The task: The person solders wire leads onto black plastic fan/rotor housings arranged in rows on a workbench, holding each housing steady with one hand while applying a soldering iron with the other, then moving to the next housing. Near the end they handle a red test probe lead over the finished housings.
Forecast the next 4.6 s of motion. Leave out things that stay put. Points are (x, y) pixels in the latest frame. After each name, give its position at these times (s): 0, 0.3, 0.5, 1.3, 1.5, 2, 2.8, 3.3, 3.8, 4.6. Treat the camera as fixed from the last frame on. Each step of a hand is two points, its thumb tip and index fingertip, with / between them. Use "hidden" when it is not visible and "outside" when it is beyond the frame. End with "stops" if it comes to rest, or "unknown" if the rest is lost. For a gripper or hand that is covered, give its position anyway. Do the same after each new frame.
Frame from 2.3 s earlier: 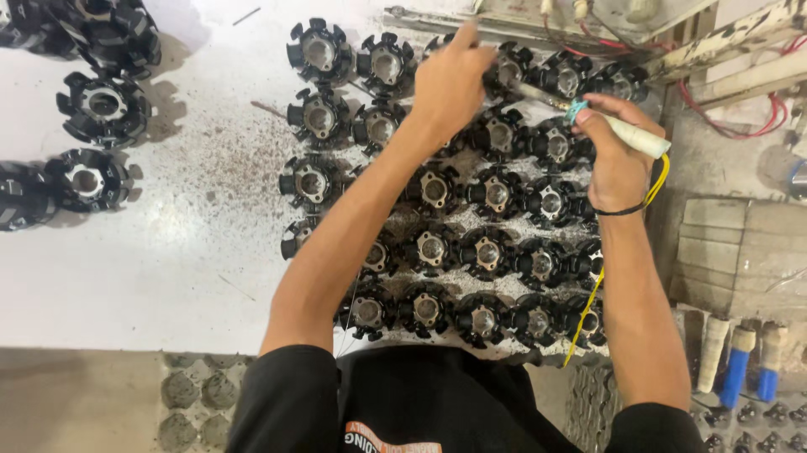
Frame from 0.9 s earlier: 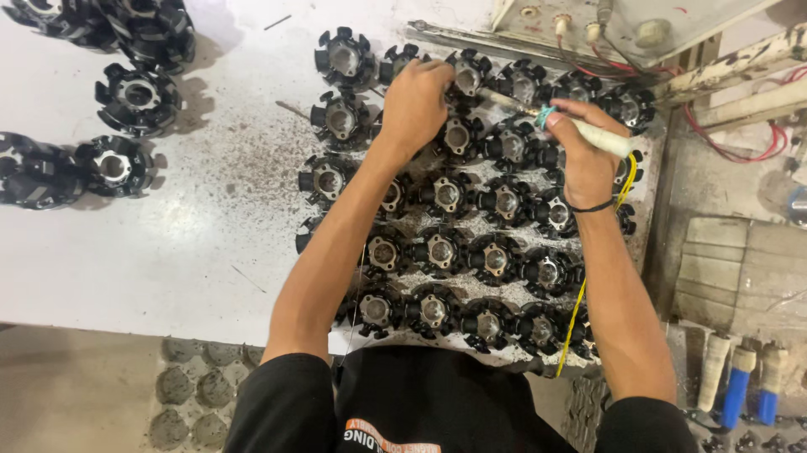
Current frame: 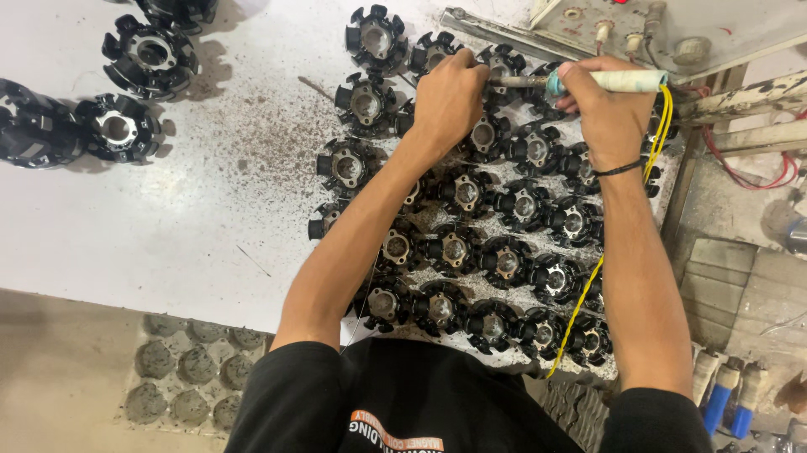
soldering iron with teal collar and yellow cord: (577, 83) (592, 92) (573, 161) (556, 156) (560, 149) (554, 231) (536, 236) (565, 252) (523, 322) (517, 317)
thin solder wire: (364, 299) (351, 308) (340, 314) (338, 333) (336, 335) (337, 340) hidden hidden (337, 305) (343, 303)
left hand: (472, 85)/(480, 78) (464, 82)/(472, 79) (452, 132)/(463, 132) (453, 150)/(460, 143) (457, 147)/(463, 142) (434, 196)/(449, 192) (441, 216)/(450, 202) (411, 212)/(427, 201) (414, 269)/(430, 254) (430, 279)/(441, 258)
right hand: (565, 66)/(564, 71) (587, 80)/(585, 77) (572, 152)/(571, 142) (549, 147)/(548, 144) (553, 137)/(550, 138) (553, 225)/(553, 209) (525, 228)/(530, 215) (556, 251)/(556, 235) (513, 316)/(520, 296) (509, 308)/(516, 293)

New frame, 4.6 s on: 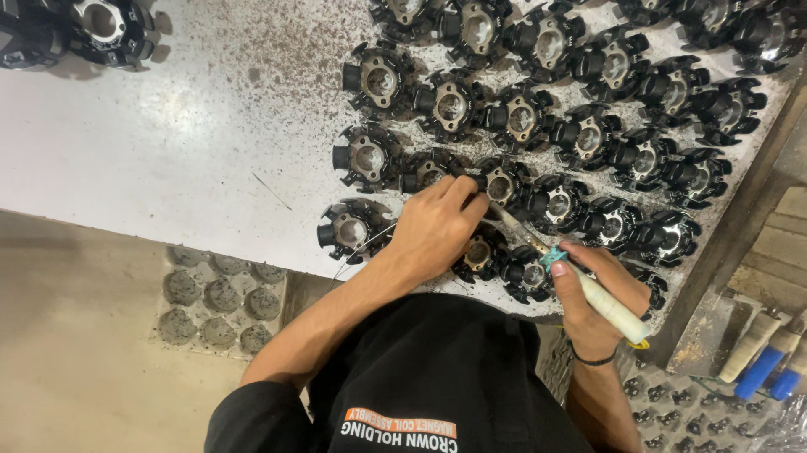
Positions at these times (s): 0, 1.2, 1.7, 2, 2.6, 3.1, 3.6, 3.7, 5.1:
soldering iron with teal collar and yellow cord: (566, 268) (535, 343) (536, 339) (539, 335) (500, 327) (481, 327) (477, 325) (487, 321) (491, 263)
thin solder wire: (368, 243) (360, 274) (361, 278) (361, 279) (305, 300) (306, 288) (308, 282) (304, 286) (314, 252)
left hand: (467, 220)/(481, 197) (434, 279)/(453, 260) (439, 285)/(459, 263) (439, 281)/(458, 262) (367, 283)/(390, 259) (383, 284)/(397, 262) (385, 277)/(400, 258) (380, 278)/(395, 261) (405, 220)/(416, 194)
right hand: (558, 258)/(568, 242) (527, 339)/(536, 319) (525, 328)/(538, 315) (533, 330)/(540, 313) (490, 327)/(496, 301) (466, 327)/(476, 306) (466, 331)/(475, 307) (482, 326)/(487, 301) (482, 260)/(490, 234)

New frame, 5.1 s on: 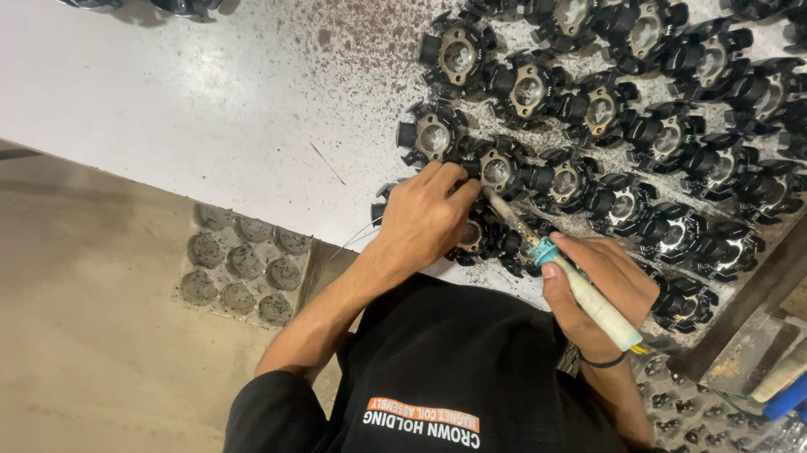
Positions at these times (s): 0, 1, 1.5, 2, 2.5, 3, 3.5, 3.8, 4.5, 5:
soldering iron with teal collar and yellow cord: (556, 264) (580, 257) (561, 258) (624, 196) (606, 183) (614, 153) (663, 143) (670, 89) (676, 36) (682, 29)
thin solder wire: (363, 233) (506, 93) (483, 121) (514, 106) (507, 111) (509, 110) (522, 80) (529, 61) (547, 19) (555, 13)
left hand: (459, 209)/(475, 184) (469, 104)/(497, 90) (450, 134)/(479, 114) (472, 108)/(503, 88) (472, 121)/(495, 103) (488, 124)/(498, 109) (494, 66)/(529, 61) outside (521, 26)/(534, 16) (544, 13)/(550, 2)
right hand: (547, 260)/(559, 234) (576, 253)/(586, 224) (555, 257)/(566, 231) (624, 193)/(631, 170) (599, 180)/(612, 152) (608, 137)/(617, 121) (668, 132)/(663, 113) (670, 88)/(682, 58) (678, 19)/(673, 16) (686, 13)/(683, 4)

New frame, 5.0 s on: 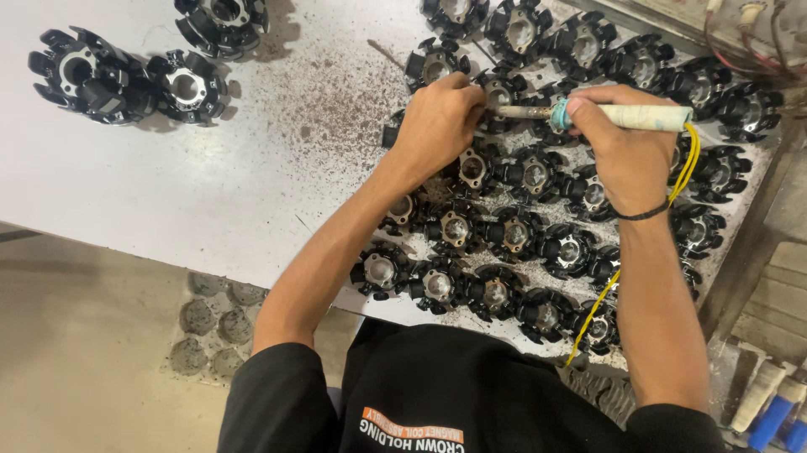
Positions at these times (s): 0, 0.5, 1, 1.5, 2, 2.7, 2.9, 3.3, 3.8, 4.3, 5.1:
soldering iron with teal collar and yellow cord: (581, 115) (608, 81) (597, 64) (606, 37) (626, 47) outside outside (733, 401) (737, 400) (737, 400) hidden
cream soldering iron with green cord: (762, 388) (762, 388) (762, 388) (762, 388) (762, 388) (762, 388) (762, 388) (762, 388) (747, 413) (615, 383) (634, 217)
thin solder wire: (487, 106) (493, 70) (499, 34) (505, 32) (546, 170) (616, 411) (599, 402) (571, 381) (573, 394) (621, 437) (510, 216)
left hand: (478, 106)/(481, 98) outside (485, 33)/(489, 32) (491, 36)/(497, 32) (492, 9)/(495, 7) (606, 407)/(614, 405) (591, 398)/(598, 398) (571, 380)/(572, 377) (571, 390)/(572, 389) (608, 427)/(620, 426) (450, 197)/(484, 202)
right hand: (578, 106)/(575, 100) (601, 79)/(605, 60) (591, 62)/(591, 46) (602, 20)/(602, 23) (627, 36)/(624, 35) outside outside (698, 402)/(706, 394) (718, 425)/(740, 434) (602, 408)/(625, 401) (634, 233)/(631, 192)

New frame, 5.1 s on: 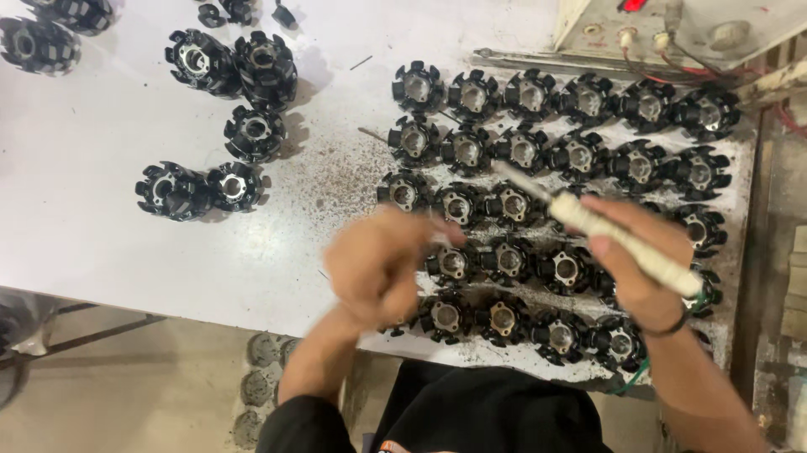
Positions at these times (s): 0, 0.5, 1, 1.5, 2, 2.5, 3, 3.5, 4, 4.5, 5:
cream soldering iron with green cord: (590, 223) (491, 106) (481, 101) (460, 88) (489, 134) (478, 163) (459, 144) (475, 230) (456, 221) (486, 235) (464, 291)
thin solder wire: (462, 237) (404, 89) (405, 96) (410, 94) (397, 129) (399, 150) (402, 149) (392, 202) (396, 207) (385, 240) (388, 267)
left hand: (411, 230)/(436, 228) (396, 98)/(400, 88) (397, 103)/(400, 93) (410, 104)/(409, 98) (390, 136)/(394, 128) (392, 159)/(396, 148) (397, 154)/(397, 148) (375, 218)/(386, 200) (386, 217)/(392, 206) (375, 250)/(380, 241) (374, 278)/(380, 264)
right hand: (595, 237)/(585, 202) (494, 109)/(488, 95) (481, 102)/(476, 90) (454, 89)/(454, 79) (491, 129)/(486, 117) (481, 167)/(476, 150) (460, 148)/(457, 134) (481, 233)/(477, 215) (458, 226)/(454, 208) (489, 237)/(481, 221) (469, 298)/(464, 277)

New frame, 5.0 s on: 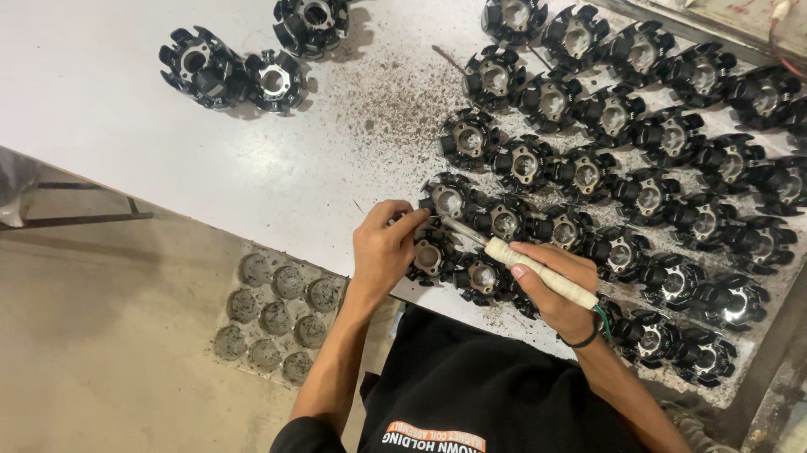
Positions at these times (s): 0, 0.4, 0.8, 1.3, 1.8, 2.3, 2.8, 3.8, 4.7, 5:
cream soldering iron with green cord: (514, 258) (492, 259) (520, 289) (488, 320) (472, 322) (498, 302) (488, 306) (491, 307) (511, 252) (508, 253)
thin solder wire: (431, 215) (436, 216) (414, 254) (409, 270) (412, 271) (407, 257) (410, 261) (410, 261) (427, 204) (429, 207)
left hand: (413, 223)/(425, 209) (421, 226)/(431, 212) (401, 261)/(409, 252) (393, 276)/(402, 266) (402, 280)/(408, 267) (395, 271)/(405, 256) (405, 280)/(410, 261) (404, 280)/(409, 262) (419, 215)/(423, 203) (424, 217)/(428, 207)
right hand: (516, 266)/(517, 243) (491, 273)/(492, 247) (523, 295)/(522, 271) (490, 327)/(490, 303) (475, 334)/(477, 310) (509, 318)/(501, 295) (497, 321)/(492, 296) (499, 324)/(494, 298) (524, 266)/(518, 244) (519, 264)/(512, 243)

